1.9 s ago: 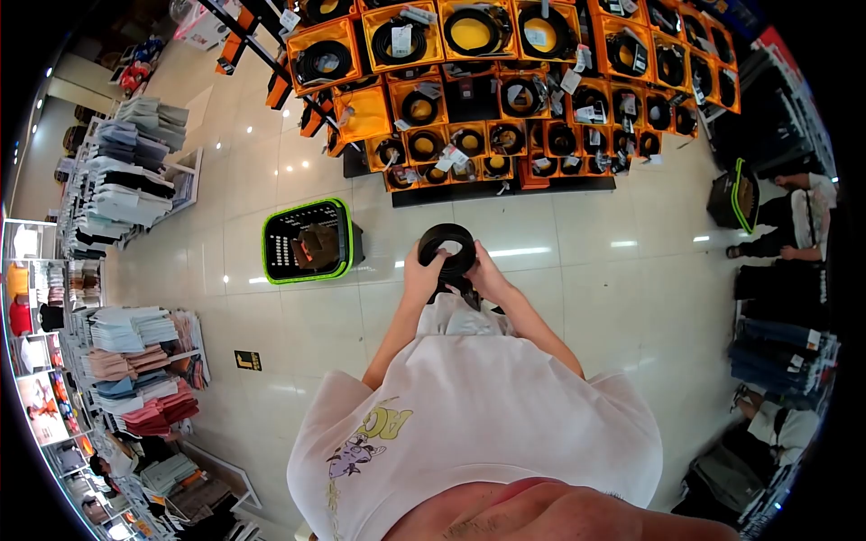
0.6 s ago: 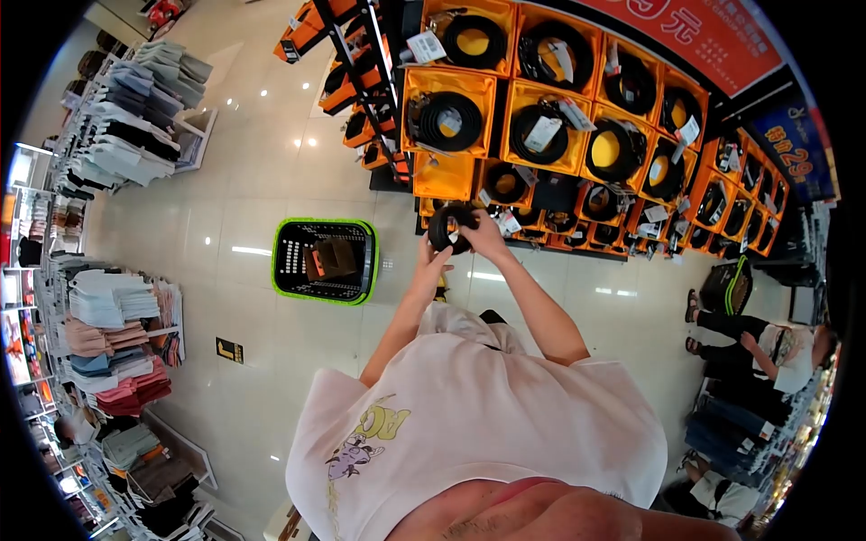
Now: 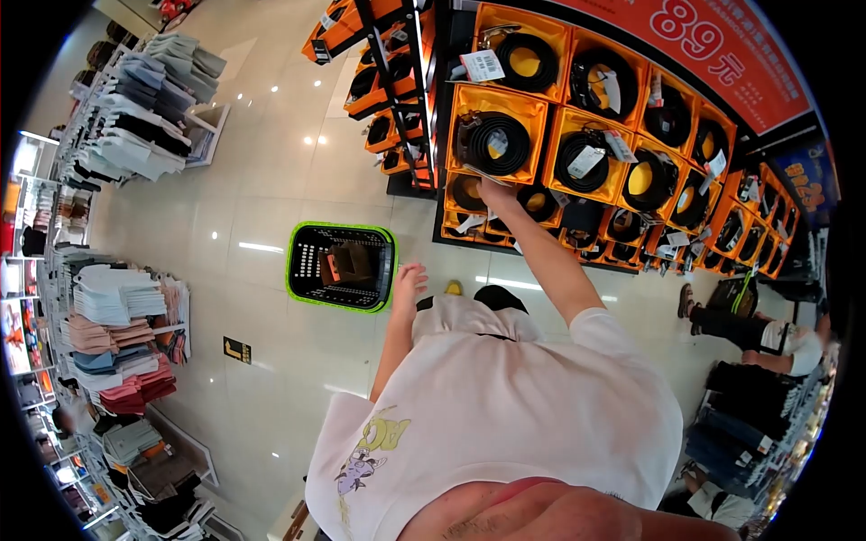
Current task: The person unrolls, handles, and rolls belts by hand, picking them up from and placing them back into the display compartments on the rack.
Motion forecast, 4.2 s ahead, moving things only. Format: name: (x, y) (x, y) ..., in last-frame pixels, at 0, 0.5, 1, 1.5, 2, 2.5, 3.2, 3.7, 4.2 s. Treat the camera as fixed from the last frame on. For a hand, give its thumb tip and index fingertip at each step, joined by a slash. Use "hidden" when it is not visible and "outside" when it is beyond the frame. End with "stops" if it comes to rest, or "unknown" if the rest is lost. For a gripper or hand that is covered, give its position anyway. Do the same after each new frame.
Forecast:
black leather belt: (668, 245) (668, 245) (668, 245) (668, 245) (668, 245) hidden hidden (669, 252) (709, 272)
left hand: (417, 268)/(419, 265) (430, 263)/(434, 261) (501, 256)/(504, 257) (593, 267)/(592, 268) (663, 302)/(660, 306) (693, 267)/(692, 271) (674, 248)/(674, 251) (649, 316)/(648, 312) (643, 334)/(641, 329)
right hand: (479, 184)/(488, 172) (486, 205)/(498, 188) (556, 280)/(558, 279) (613, 290)/(613, 288) (663, 320)/(660, 319) (706, 273)/(704, 272) (707, 245)/(707, 232) (673, 230)/(673, 217) (707, 265)/(709, 255)

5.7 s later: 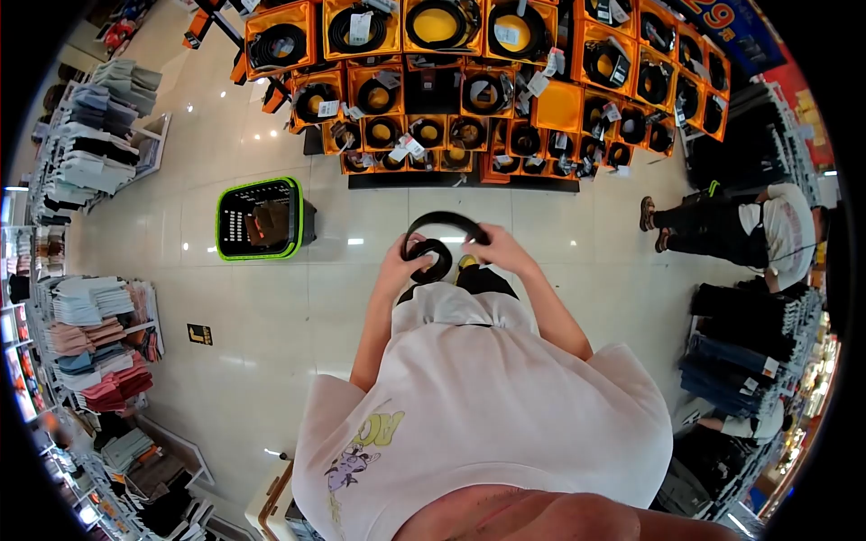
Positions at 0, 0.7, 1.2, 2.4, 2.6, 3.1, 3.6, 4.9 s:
black leather belt: (436, 237) (504, 200) (489, 214) (537, 210) (532, 209) (538, 221) (519, 238) (460, 273)
left hand: (429, 258)/(424, 243) (356, 238)/(355, 229) (451, 210)/(469, 224) (479, 194)/(495, 201) (463, 191)/(489, 195) (490, 186)/(507, 189) (456, 207)/(479, 199) (466, 274)/(464, 254)
right hand: (463, 245)/(469, 246) (616, 198)/(612, 218) (502, 228)/(504, 232) (530, 228)/(520, 208) (530, 242)/(528, 190) (524, 247)/(521, 228) (525, 270)/(520, 251) (468, 217)/(463, 220)

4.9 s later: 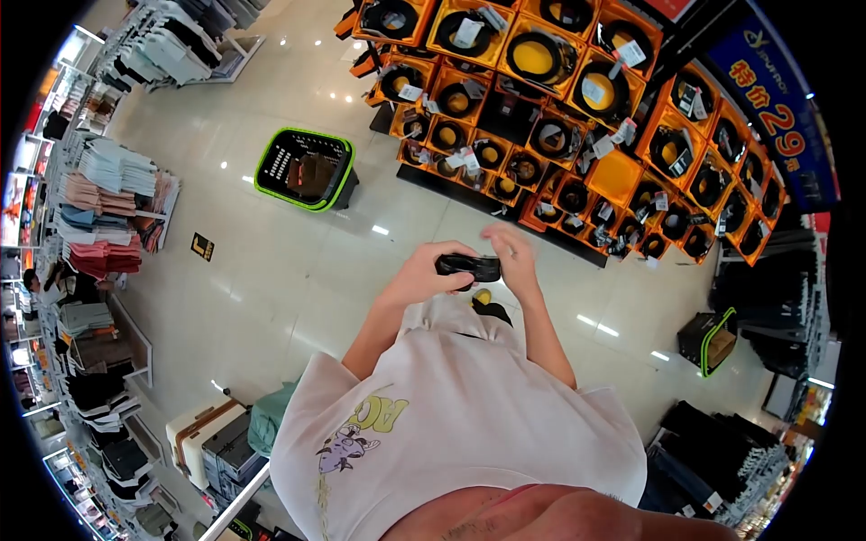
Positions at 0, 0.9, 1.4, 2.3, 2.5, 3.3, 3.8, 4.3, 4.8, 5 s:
black leather belt: (467, 266) (388, 226) (435, 206) (490, 186) (514, 205) (480, 193) (489, 192) (477, 185) (481, 203) (479, 188)
left hand: (470, 279)/(476, 262) (375, 252)/(359, 198) (418, 194)/(430, 184) (472, 178)/(486, 164) (501, 192)/(521, 182) (464, 192)/(481, 182) (478, 190)/(491, 167) (472, 187)/(484, 182) (469, 197)/(485, 183) (473, 190)/(481, 168)
right hand: (494, 234)/(488, 236) (383, 225)/(382, 232) (445, 226)/(444, 239) (522, 205)/(514, 224) (528, 200)/(519, 227) (500, 194)/(491, 216) (496, 190)/(490, 211) (493, 187)/(480, 204) (486, 196)/(480, 218) (497, 188)/(483, 208)

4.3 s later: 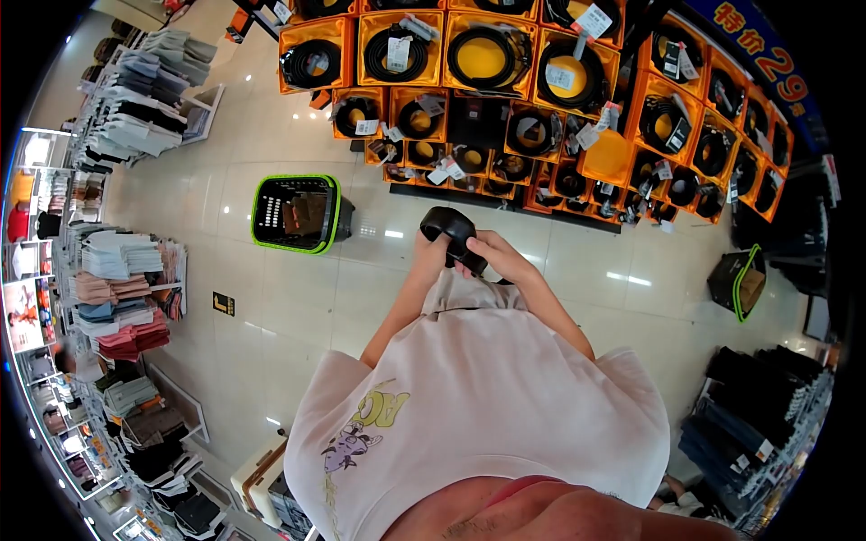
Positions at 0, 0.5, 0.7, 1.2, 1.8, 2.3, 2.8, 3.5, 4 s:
black leather belt: (451, 233) (460, 250) (454, 237) (450, 242) (461, 234) (437, 226) (451, 204) (427, 170) (479, 192)
left hand: (448, 232)/(459, 223) (446, 248)/(458, 229) (448, 240)/(450, 214) (434, 240)/(444, 226) (457, 224)/(455, 206) (423, 224)/(423, 205) (435, 194)/(448, 172) (418, 168)/(423, 152) (468, 184)/(492, 166)
right hand: (465, 238)/(458, 256) (463, 242)/(465, 261) (472, 235)/(463, 254) (477, 250)/(472, 268) (480, 234)/(470, 252) (467, 235)/(459, 255) (459, 192)/(448, 218) (462, 199)/(453, 224) (496, 198)/(476, 224)

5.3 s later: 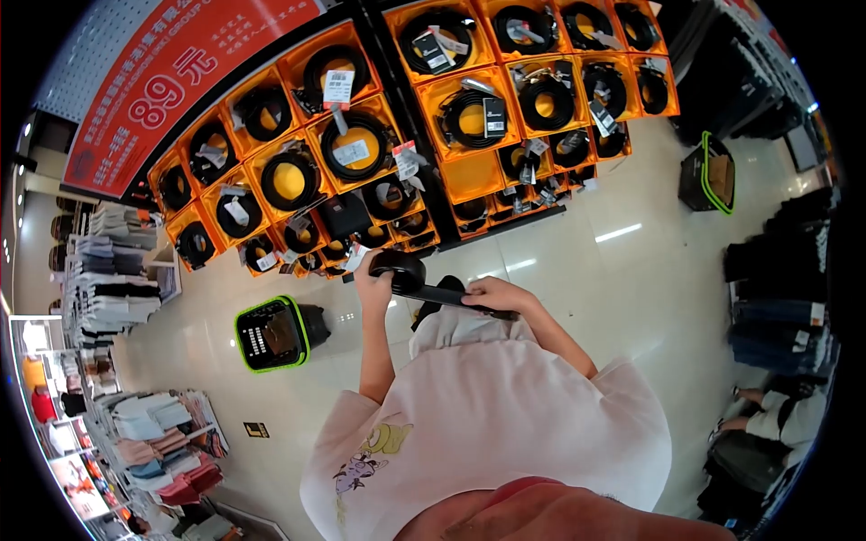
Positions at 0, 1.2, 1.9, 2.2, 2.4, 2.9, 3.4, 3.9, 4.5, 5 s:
black leather belt: (402, 273) (383, 319) (361, 346) (372, 362) (394, 364) (435, 290) (466, 186) (472, 182) (464, 178) (464, 178)
left hand: (392, 273)/(388, 255) (376, 319)/(376, 311) (343, 349)/(355, 347) (359, 370)/(362, 365) (383, 375)/(389, 368) (414, 302)/(423, 295) (380, 291)/(387, 289) (380, 270)/(387, 268) (390, 264)/(396, 262) (364, 298)/(371, 296)
right hand: (464, 301)/(472, 308) (390, 352)/(388, 327) (378, 341)/(381, 330) (375, 361)/(380, 342) (400, 356)/(404, 336) (442, 288)/(451, 271) (469, 176)/(476, 162) (491, 188)/(505, 174) (493, 163)/(496, 156) (479, 178)/(492, 161)

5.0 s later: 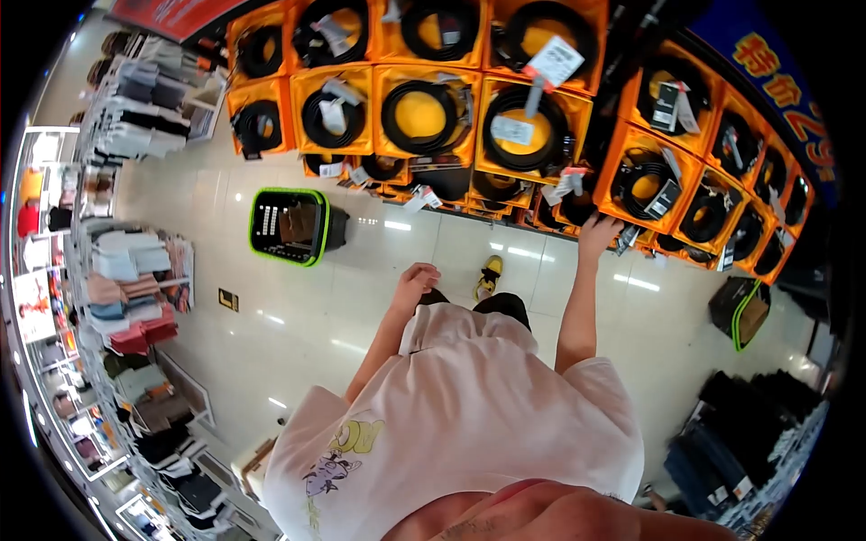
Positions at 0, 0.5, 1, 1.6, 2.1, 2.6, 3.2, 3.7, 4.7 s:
black leather belt: (323, 164) (323, 164) (323, 164) (323, 164) (316, 164) (308, 165) (309, 253) (264, 293) (265, 334)
left hand: (429, 271)/(435, 271) (342, 293)/(349, 289) (337, 353)/(343, 354) (300, 314)/(305, 315) (277, 261)/(284, 261) (286, 221)/(296, 221) (279, 242)/(295, 248) (236, 288)/(250, 286) (230, 305)/(236, 305)
right hand: (594, 214)/(614, 207) (465, 283)/(476, 276) (413, 315)/(417, 313) (356, 221)/(363, 225) (318, 154)/(320, 143) (309, 160)/(324, 147) (305, 255)/(317, 248) (263, 301)/(273, 305) (293, 387)/(309, 386)

